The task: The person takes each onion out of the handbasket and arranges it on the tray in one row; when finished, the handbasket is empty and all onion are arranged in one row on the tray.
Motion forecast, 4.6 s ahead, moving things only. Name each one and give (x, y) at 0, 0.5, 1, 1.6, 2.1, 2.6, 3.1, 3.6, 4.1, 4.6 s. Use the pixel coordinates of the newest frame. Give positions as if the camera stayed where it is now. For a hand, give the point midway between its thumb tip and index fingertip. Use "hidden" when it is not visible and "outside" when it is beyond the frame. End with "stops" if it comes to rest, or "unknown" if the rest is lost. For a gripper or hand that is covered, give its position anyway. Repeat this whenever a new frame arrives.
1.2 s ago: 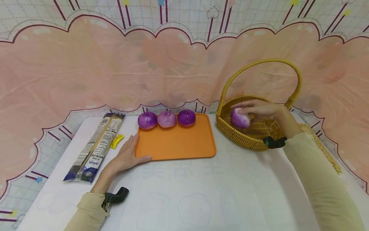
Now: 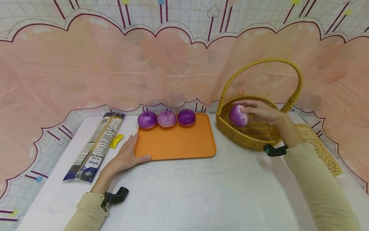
pale purple onion: (239, 116) (236, 114) (235, 116) (230, 118) (225, 120) (218, 122) (209, 123) (203, 119) (200, 116) (199, 113)
right hand: (232, 107) (231, 106) (231, 109) (227, 111) (221, 112) (214, 114) (203, 116) (196, 112) (195, 107) (194, 105)

